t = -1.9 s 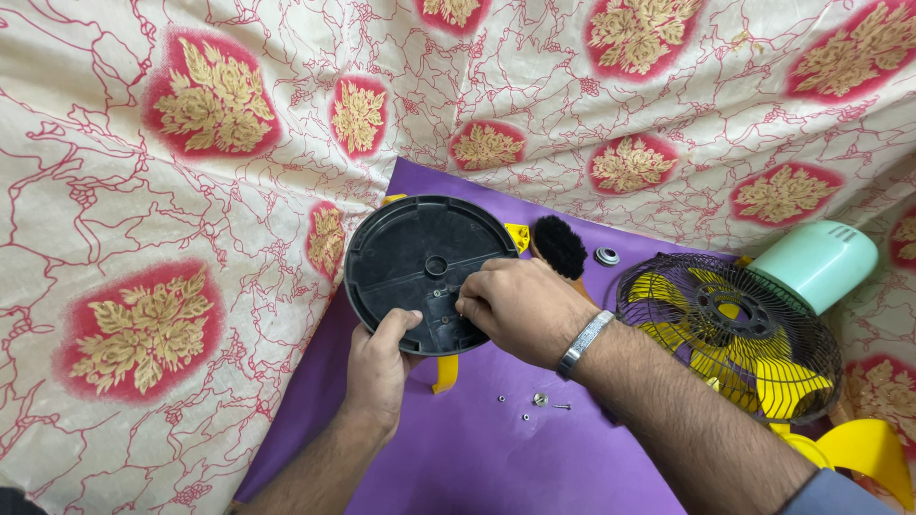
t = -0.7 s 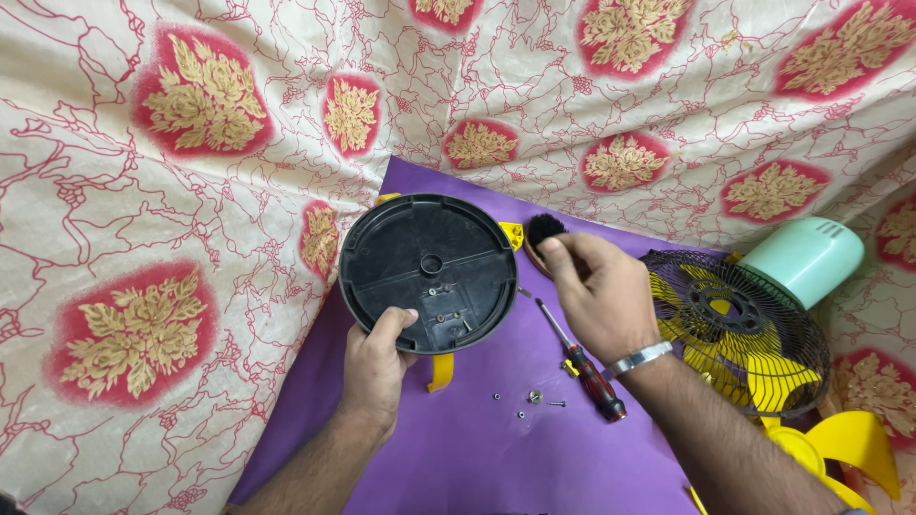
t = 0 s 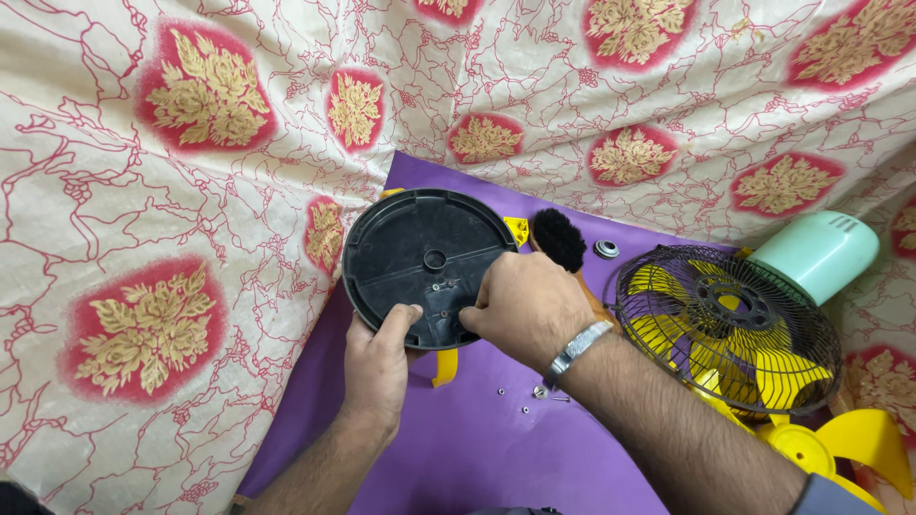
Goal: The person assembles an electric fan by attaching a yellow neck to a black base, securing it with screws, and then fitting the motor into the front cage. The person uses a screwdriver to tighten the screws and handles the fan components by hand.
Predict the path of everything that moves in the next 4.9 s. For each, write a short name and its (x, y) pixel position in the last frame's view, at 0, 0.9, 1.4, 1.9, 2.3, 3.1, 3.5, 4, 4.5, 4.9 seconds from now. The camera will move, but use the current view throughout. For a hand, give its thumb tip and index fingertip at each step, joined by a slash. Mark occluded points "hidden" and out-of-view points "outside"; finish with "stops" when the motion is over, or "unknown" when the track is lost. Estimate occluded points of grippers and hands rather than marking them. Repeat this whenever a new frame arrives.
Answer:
right hand: (472, 316)/(493, 319) (495, 281)/(490, 279) (475, 312)/(473, 280) (474, 311)/(472, 269) (472, 306)/(462, 255) (458, 315)/(487, 309) (458, 313)/(478, 302) (462, 317)/(478, 310) (452, 317)/(484, 308) (465, 320)/(482, 315)

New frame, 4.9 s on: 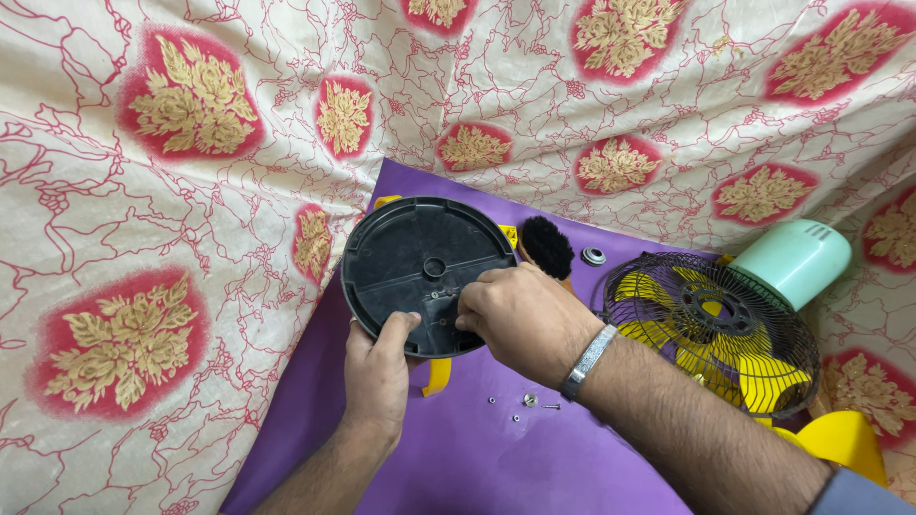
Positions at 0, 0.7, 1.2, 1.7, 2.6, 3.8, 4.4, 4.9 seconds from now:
round black fan base: (429, 278) (437, 273) (431, 272) (436, 272) (445, 273) (457, 271) stops
small metal screw: hidden hidden (457, 308) (463, 310) (475, 311) (487, 313) stops
red and black screwdriver: hidden hidden hidden (575, 358) (564, 217) (523, 226) (533, 235) (545, 228)
left hand: (409, 314)/(406, 299) (418, 309)/(415, 298) (409, 307)/(405, 294) (416, 310)/(409, 295) (431, 309)/(446, 298) (440, 305)/(444, 289) (442, 305)/(447, 289) (442, 305)/(451, 290)
right hand: (459, 329)/(476, 324) (457, 312)/(474, 315) (529, 274)/(537, 271) (583, 394)/(597, 367) (571, 178)/(587, 155) (512, 208)/(535, 125) (504, 245)/(556, 179) (524, 225)/(585, 178)

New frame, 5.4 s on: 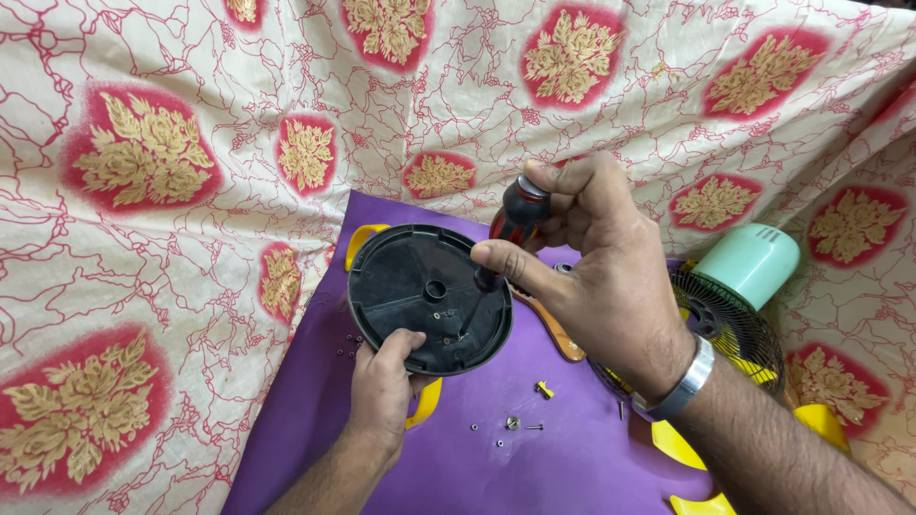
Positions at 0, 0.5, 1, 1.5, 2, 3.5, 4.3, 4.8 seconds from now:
right hand: (491, 252)/(544, 190) (499, 259)/(553, 200) (503, 264)/(554, 195) (493, 261)/(545, 199) (483, 271)/(531, 205) (491, 266)/(554, 215) (492, 268)/(538, 205) (487, 271)/(540, 209)

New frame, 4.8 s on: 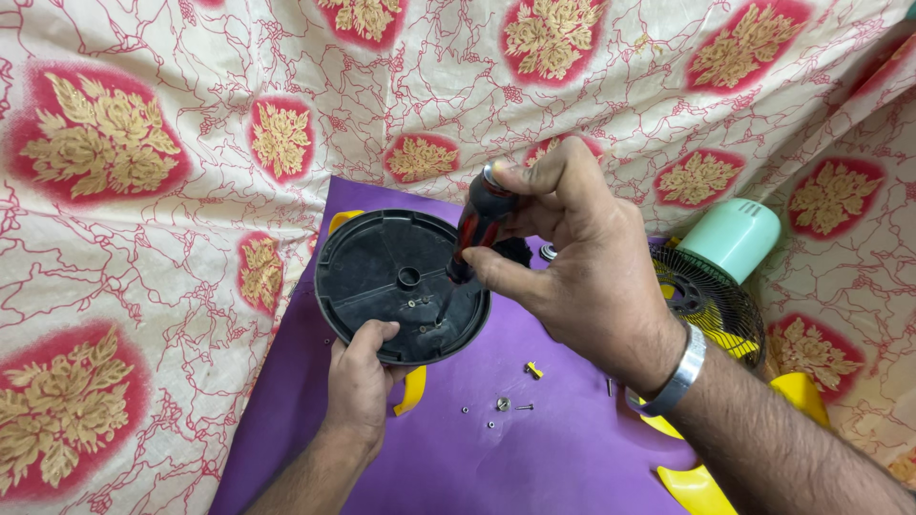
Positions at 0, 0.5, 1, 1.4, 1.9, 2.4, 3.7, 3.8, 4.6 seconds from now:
red and black screwdriver: (475, 229) (485, 228) (488, 232) (489, 232) (483, 236) (484, 232) (489, 230) (488, 228) (574, 270)
left hand: (388, 323)/(413, 314) (385, 324)/(405, 313) (384, 325)/(407, 316) (388, 326)/(410, 314) (386, 325)/(409, 314) (383, 326)/(407, 315) (385, 323)/(404, 316) (384, 323)/(403, 313) (382, 323)/(393, 311)
right hand: (468, 257)/(521, 191) (471, 249)/(519, 180) (471, 249)/(531, 188) (471, 249)/(523, 182) (465, 261)/(519, 192) (478, 262)/(531, 189) (472, 247)/(534, 189) (482, 250)/(538, 190) (616, 257)/(622, 266)

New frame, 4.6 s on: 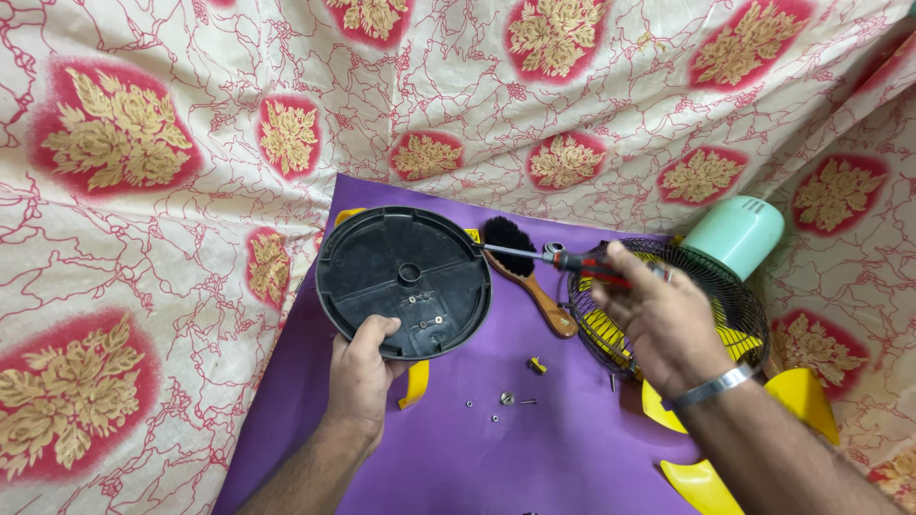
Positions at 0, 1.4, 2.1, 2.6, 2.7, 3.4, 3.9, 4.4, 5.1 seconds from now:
round black fan base: (404, 283) (497, 350) (466, 366) (450, 361) (455, 365) (458, 375) (465, 368) (470, 374) (468, 362)
curved yellow fan neck: (417, 382) (496, 312) (490, 336) (492, 340) (504, 349) (495, 349) (504, 343) (525, 367) (522, 363)
red and black screwdriver: (580, 265) hidden (551, 345) stops
left hand: (388, 318)/(400, 307) (453, 404)/(476, 334) (434, 362)/(417, 331) (428, 356)/(413, 325) (431, 360)/(421, 327) (440, 386)/(430, 350) (448, 385)/(440, 345) (449, 368)/(448, 334) (450, 343)/(432, 321)
right hand: (621, 251)/(627, 261) (509, 349)/(501, 343) (487, 385)/(474, 368) (535, 390)/(547, 373) (553, 377)/(572, 361) (534, 332)/(529, 338) (544, 324)/(537, 330) (502, 372)/(509, 382) (596, 336)/(566, 378)

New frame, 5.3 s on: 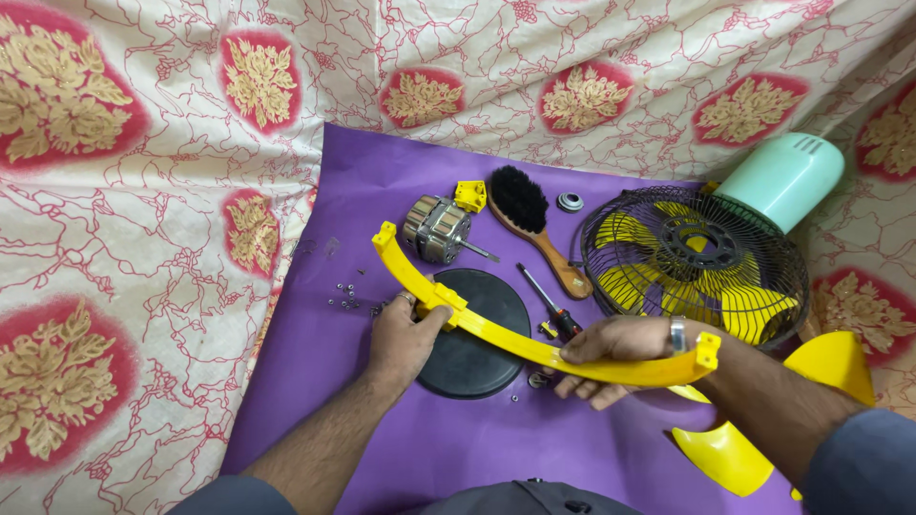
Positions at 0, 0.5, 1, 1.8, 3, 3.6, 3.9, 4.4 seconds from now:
round black fan base: (467, 333) (465, 328) (467, 328) (467, 333) (356, 230) (381, 202) (379, 210) (386, 216)
curved yellow fan neck: (524, 348) (481, 321) (478, 319) (438, 298) (293, 156) (307, 133) (319, 144) (323, 152)
metal fan motor: (437, 229) (437, 229) (437, 229) (437, 229) (437, 229) (479, 235) (502, 251) (499, 258)
left hand: (447, 306)/(430, 281) (448, 290)/(445, 288) (453, 297)/(447, 294) (453, 303)/(441, 289) (331, 173)/(332, 173) (351, 155)/(345, 155) (358, 164)/(352, 163) (387, 232)/(361, 215)
right hand: (565, 347)/(560, 370) (482, 326)/(485, 349) (566, 377)/(575, 399) (545, 364)/(542, 385) (506, 281)/(515, 262) (538, 270)/(536, 279) (560, 295)/(558, 299) (559, 298)/(565, 296)

